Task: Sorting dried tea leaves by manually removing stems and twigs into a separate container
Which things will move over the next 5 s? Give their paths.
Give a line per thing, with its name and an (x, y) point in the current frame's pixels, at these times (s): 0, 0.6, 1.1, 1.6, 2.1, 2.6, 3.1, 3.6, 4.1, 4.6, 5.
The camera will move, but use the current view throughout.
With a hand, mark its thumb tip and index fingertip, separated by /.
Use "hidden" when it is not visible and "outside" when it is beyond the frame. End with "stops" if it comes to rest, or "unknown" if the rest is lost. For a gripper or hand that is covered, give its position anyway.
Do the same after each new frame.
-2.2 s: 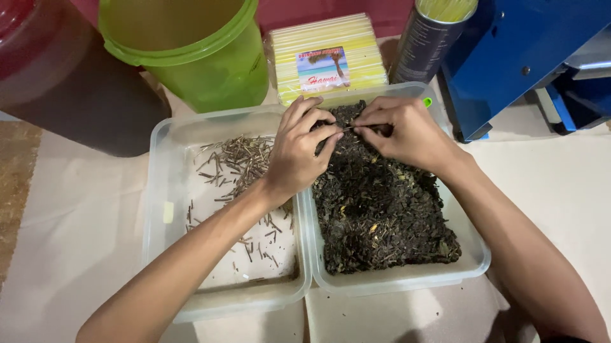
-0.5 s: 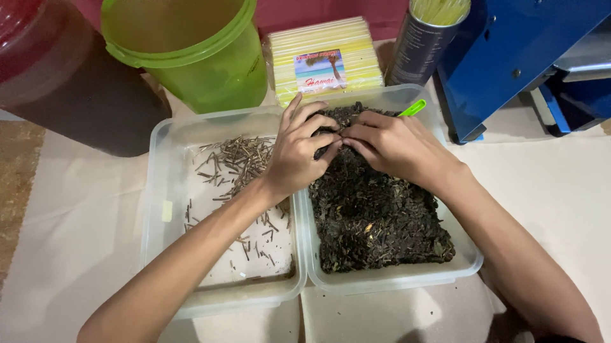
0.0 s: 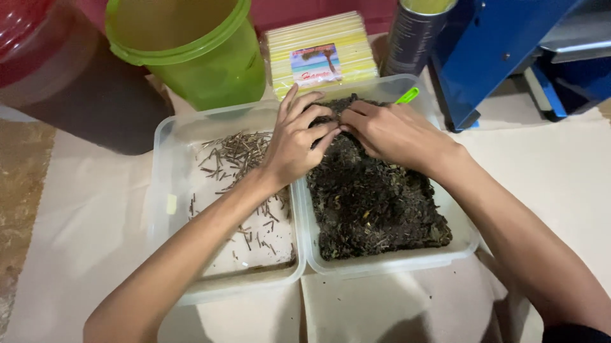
green plastic scoop: (406, 98) (406, 98) (406, 98) (385, 117) (380, 102) (386, 84) (382, 104) (407, 125) (395, 119) (397, 138) (397, 138)
small brown tea stem: (340, 128) (292, 143) hidden hidden hidden hidden hidden hidden hidden hidden hidden
left hand: (340, 130)/(337, 130) (293, 151)/(287, 146) (265, 164)/(261, 161) (308, 128)/(312, 116) (308, 126)/(312, 123) (310, 119)/(311, 117) (317, 129)/(317, 121) (326, 125)/(329, 114) (327, 123)/(334, 113) (323, 119)/(321, 119) (320, 119)/(320, 119)
right hand: (351, 126)/(355, 128) (298, 146)/(296, 141) (283, 144)/(283, 134) (379, 130)/(388, 104) (377, 81)/(392, 96) (387, 86)/(394, 90) (376, 88)/(386, 102) (403, 98)/(405, 76) (380, 115)/(378, 103) (329, 114)/(326, 112) (338, 114)/(332, 113)

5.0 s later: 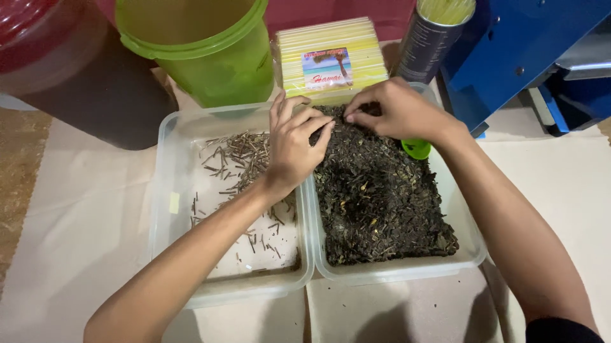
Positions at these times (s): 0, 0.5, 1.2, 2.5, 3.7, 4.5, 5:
left hand: (332, 122)/(332, 122) (327, 128)/(331, 123) (332, 129)/(334, 129) (340, 129)/(342, 125) stops
right hand: (351, 118)/(345, 117) (361, 125)/(356, 112) (370, 114)/(361, 100) (355, 125)/(353, 117) (353, 124)/(349, 123) stops

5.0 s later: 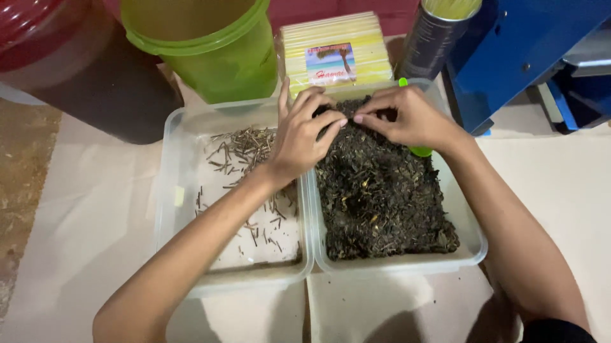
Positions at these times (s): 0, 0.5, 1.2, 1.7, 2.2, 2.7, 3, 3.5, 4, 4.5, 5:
green plastic scoop: (419, 150) (419, 150) (419, 150) (419, 150) (419, 150) (419, 150) (419, 150) (419, 150) (412, 126) (424, 78) (412, 73)
small brown tea stem: (349, 119) (304, 144) hidden hidden hidden hidden hidden hidden hidden hidden hidden
left hand: (346, 122)/(343, 121) (302, 146)/(299, 139) (302, 135)/(303, 136) (315, 125)/(321, 116) (336, 123)/(342, 119) (276, 160)/(274, 156) (290, 130)/(290, 122) (318, 126)/(319, 114) (357, 129)/(356, 126) (352, 123)/(353, 123) (345, 119)/(353, 120)
right hand: (358, 122)/(352, 122) (315, 148)/(309, 146) (322, 122)/(317, 118) (337, 118)/(341, 118) (345, 122)/(347, 114) (309, 140)/(303, 136) (318, 164)/(319, 129) (361, 112)/(356, 106) (411, 124)/(410, 95) (414, 91)/(416, 87) (390, 104)/(387, 101)

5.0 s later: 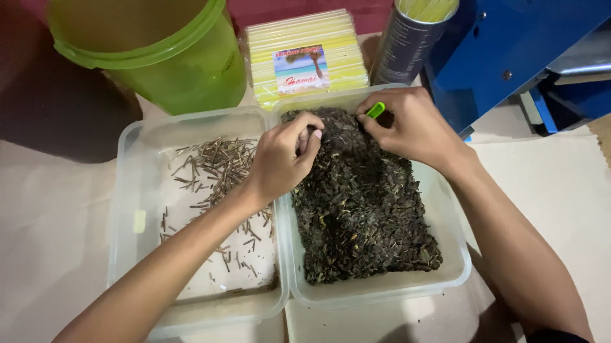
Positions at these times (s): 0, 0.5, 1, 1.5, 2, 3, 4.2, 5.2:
green plastic scoop: (375, 111) (392, 167) (388, 257) (370, 185) (378, 172) (375, 270) hidden (398, 111)
right hand: (364, 117)/(361, 113) (401, 159)/(390, 150) (384, 269)/(383, 247) (363, 194)/(365, 187) (385, 174)/(394, 178) (391, 264)/(375, 260) (385, 182)/(386, 186) (438, 125)/(421, 118)

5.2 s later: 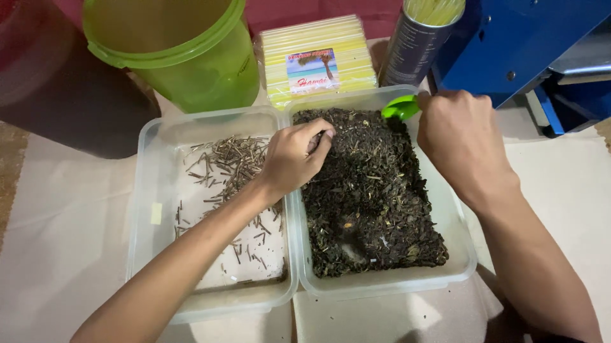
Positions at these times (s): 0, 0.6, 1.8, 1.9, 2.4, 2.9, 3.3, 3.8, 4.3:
green plastic scoop: (403, 108) (397, 114) (393, 129) (386, 133) (421, 176) (426, 219) (396, 185) (384, 131) (373, 112)
left hand: (332, 135)/(336, 137) (354, 155)/(363, 137) (327, 134)/(333, 130) (325, 133)/(330, 131) (329, 133)/(332, 129) (326, 135)/(331, 135) (324, 135)/(330, 136) (321, 126)/(332, 113) (322, 123)/(333, 116)
right hand: (442, 122)/(426, 116) (386, 115)/(399, 109) (387, 116)/(429, 133) (383, 116)/(417, 133) (405, 130)/(421, 139) (414, 185)/(414, 193) (391, 148)/(391, 145) (382, 115)/(394, 112) (385, 104)/(386, 93)

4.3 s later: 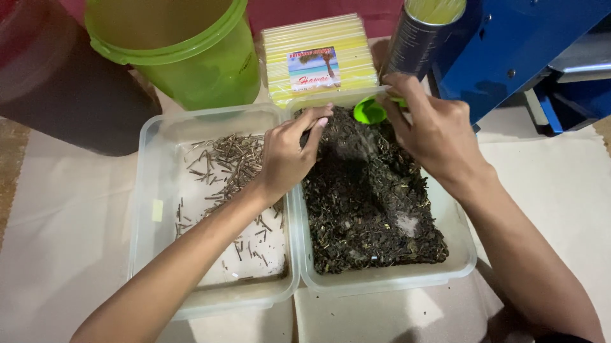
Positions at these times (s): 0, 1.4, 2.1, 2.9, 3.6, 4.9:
green plastic scoop: (375, 110) (363, 164) (362, 103) (390, 116) (385, 97) (385, 97)
left hand: (324, 121)/(335, 114) (322, 123)/(329, 113) (323, 124)/(327, 111) (319, 121)/(322, 111) (322, 120)/(328, 112) (336, 133)/(340, 122)
right hand: (387, 102)/(388, 91) (372, 161)/(366, 157) (390, 110)/(381, 100) (396, 106)/(386, 90) (341, 153)/(334, 147) (348, 138)/(339, 138)

